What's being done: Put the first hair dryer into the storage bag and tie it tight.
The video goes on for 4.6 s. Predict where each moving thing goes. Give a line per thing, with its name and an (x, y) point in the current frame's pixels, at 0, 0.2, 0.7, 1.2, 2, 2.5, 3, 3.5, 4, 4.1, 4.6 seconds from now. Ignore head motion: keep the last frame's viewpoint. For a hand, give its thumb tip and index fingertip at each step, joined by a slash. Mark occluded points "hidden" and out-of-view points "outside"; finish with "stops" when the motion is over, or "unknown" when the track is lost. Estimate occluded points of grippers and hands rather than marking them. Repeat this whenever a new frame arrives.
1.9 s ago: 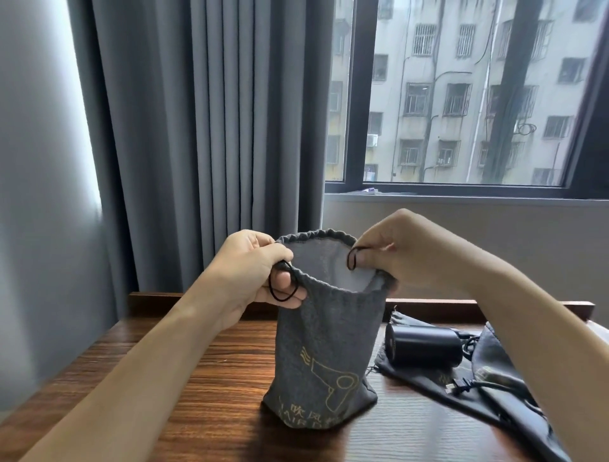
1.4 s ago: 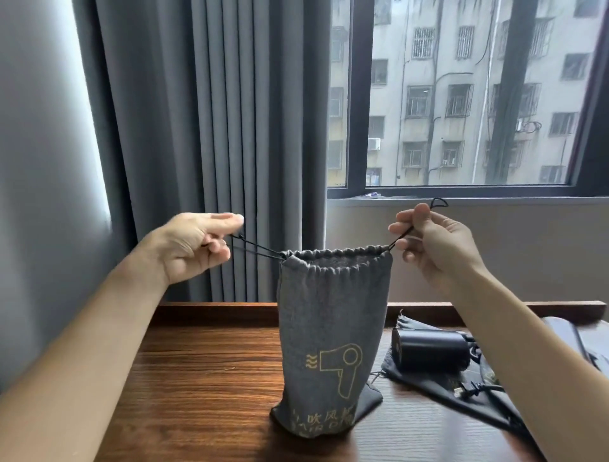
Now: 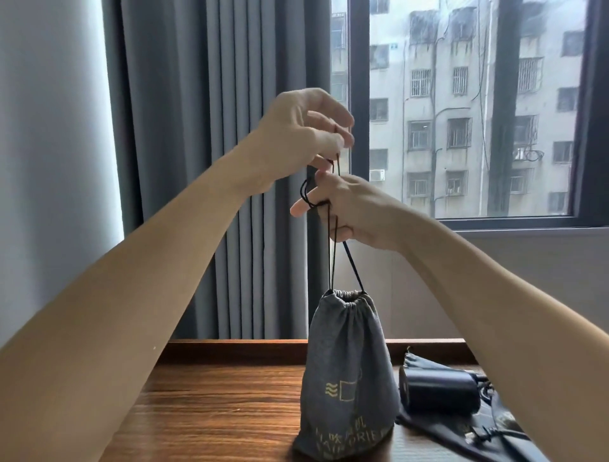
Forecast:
grey drawstring storage bag: (347, 379) (349, 380) (352, 381) (351, 379) (348, 378) (344, 374) (347, 381) (343, 384) (295, 360) (267, 350) (214, 343)
left hand: (331, 145)/(342, 130) (328, 151)/(323, 166) (336, 230)/(329, 245) (357, 259)/(351, 267) (331, 248)/(328, 238) (222, 290)/(214, 276) (225, 289)/(227, 278) (359, 426)/(343, 378) (287, 361)/(283, 354) (257, 348)/(252, 341) (196, 328)/(195, 336)
right hand: (321, 170)/(299, 210) (335, 177)/(306, 216) (346, 184)/(320, 218) (340, 185)/(325, 228) (375, 199)/(345, 230) (435, 266)/(413, 288) (429, 288)/(399, 298) (364, 356)/(341, 372) (302, 359)/(301, 353) (276, 347)/(275, 347) (206, 350)/(220, 342)

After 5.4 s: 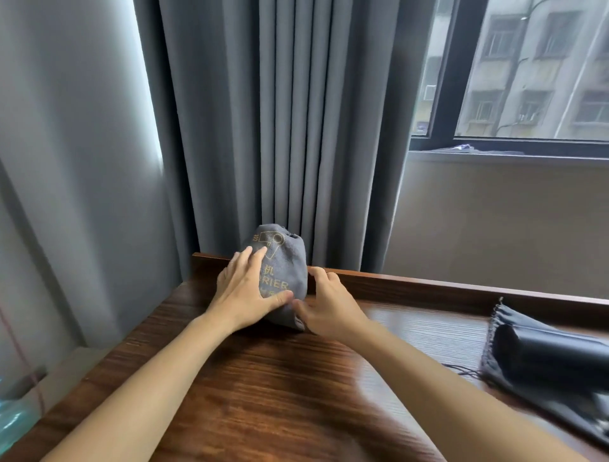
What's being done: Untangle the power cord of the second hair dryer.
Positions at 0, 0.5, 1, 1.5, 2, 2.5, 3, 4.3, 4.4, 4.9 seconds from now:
black hair dryer with power cord: (557, 357) (521, 341) (539, 351) (455, 323) (396, 307) (374, 318) (366, 332) (297, 327) (296, 327) (303, 330)
left hand: (293, 292)/(262, 245) (454, 361)/(435, 316) (551, 392)/(533, 329) (474, 373)/(467, 307) (401, 348)/(392, 288) (357, 343)/(363, 296) (348, 360)/(365, 309) (398, 345)/(375, 292) (397, 344)/(374, 293) (427, 350)/(414, 303)
right hand: (291, 301)/(308, 275) (537, 368)/(536, 332) outside/(596, 338) (587, 371)/(599, 323) (470, 317)/(493, 297) (443, 348)/(443, 310) (457, 321)/(465, 329) (442, 351)/(454, 317) (439, 352)/(453, 317) (442, 378)/(441, 329)

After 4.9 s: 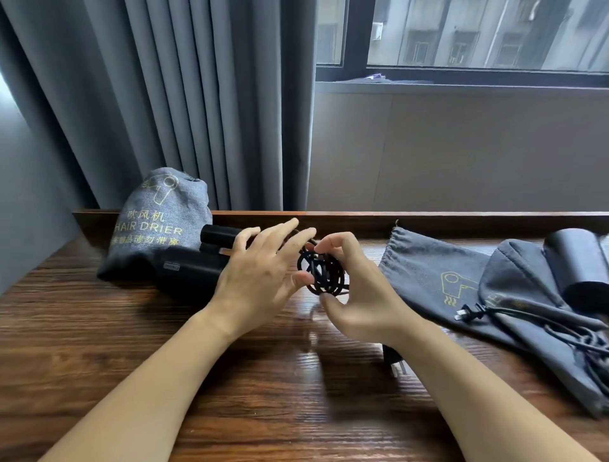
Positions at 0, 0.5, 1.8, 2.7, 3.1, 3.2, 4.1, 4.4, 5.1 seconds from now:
black hair dryer with power cord: (193, 271) (176, 277) (180, 278) (171, 281) (175, 281) stops
left hand: (313, 270)/(307, 230) (289, 249)/(280, 257) (295, 280)/(310, 247) (289, 274)/(288, 262) (293, 280)/(294, 274) (298, 287)/(300, 275) (307, 293)/(303, 268) (303, 291)/(308, 276) (306, 262)/(298, 271)
right hand: (325, 294)/(321, 248) (344, 295)/(317, 254) (312, 283)/(328, 267) (338, 255)/(353, 243) (369, 218)/(358, 217) (366, 221)/(356, 223) (337, 235)/(322, 248) (331, 238)/(321, 249) (310, 271)/(341, 214)

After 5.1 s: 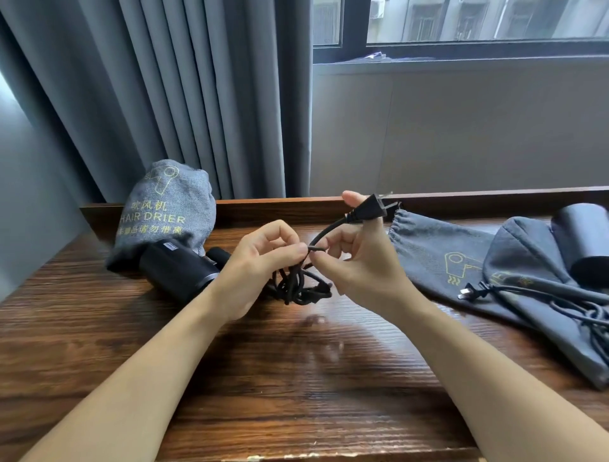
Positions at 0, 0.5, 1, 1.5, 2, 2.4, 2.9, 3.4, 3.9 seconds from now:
black hair dryer with power cord: (181, 271) (181, 272) (185, 274) (183, 277) (177, 275) (167, 273) (194, 271) (191, 276) (189, 271)
left hand: (306, 246)/(298, 255) (299, 235)/(299, 250) (304, 238)/(301, 253) (297, 228)/(295, 247) (269, 218)/(273, 239) (252, 213)/(256, 232) (331, 269)/(313, 258) (304, 236)/(311, 244) (305, 245)/(308, 242)
right hand: (310, 255)/(340, 197) (314, 249)/(383, 177) (319, 256)/(323, 203) (323, 264)/(316, 224) (312, 242)/(318, 228) (325, 253)/(322, 223) (365, 202)/(357, 207) (370, 202)/(360, 207) (353, 214)/(353, 219)

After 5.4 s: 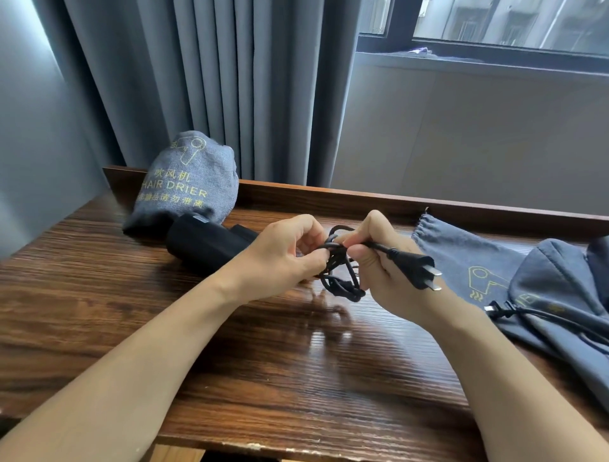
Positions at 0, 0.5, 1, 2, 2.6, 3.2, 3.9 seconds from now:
black hair dryer with power cord: (209, 248) (210, 248) (203, 246) (202, 245) (193, 243) (201, 244) (210, 245)
left hand: (328, 254)/(327, 251) (329, 245)/(327, 247) (323, 240)/(320, 239) (329, 238)/(330, 232) (317, 232)/(320, 220) (323, 248)/(332, 211) (327, 234)/(323, 209)
right hand: (353, 241)/(357, 242) (354, 254)/(358, 249) (341, 250)/(345, 236) (331, 261)/(347, 239) (346, 242)/(333, 225) (334, 248)/(349, 224) (339, 253)/(351, 251)

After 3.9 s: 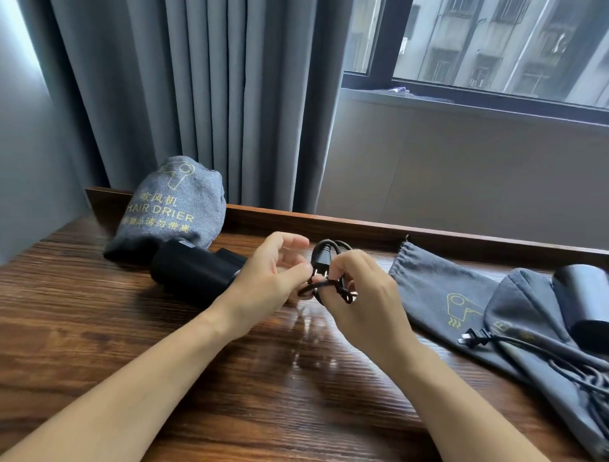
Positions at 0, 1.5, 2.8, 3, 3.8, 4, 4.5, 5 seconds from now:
left hand: (312, 263)/(309, 238) (305, 263)/(325, 245) (276, 219)/(277, 230) (262, 220)/(271, 230) (266, 224)/(279, 235) (274, 228)/(280, 235) (319, 277)/(316, 246) (292, 254)/(289, 234)
right hand: (323, 282)/(335, 281) (322, 285)/(331, 263) (347, 288)/(342, 278) (340, 298)/(347, 306) (308, 292)/(309, 297) (315, 279)/(339, 297) (326, 262)/(315, 280) (338, 252)/(318, 276)

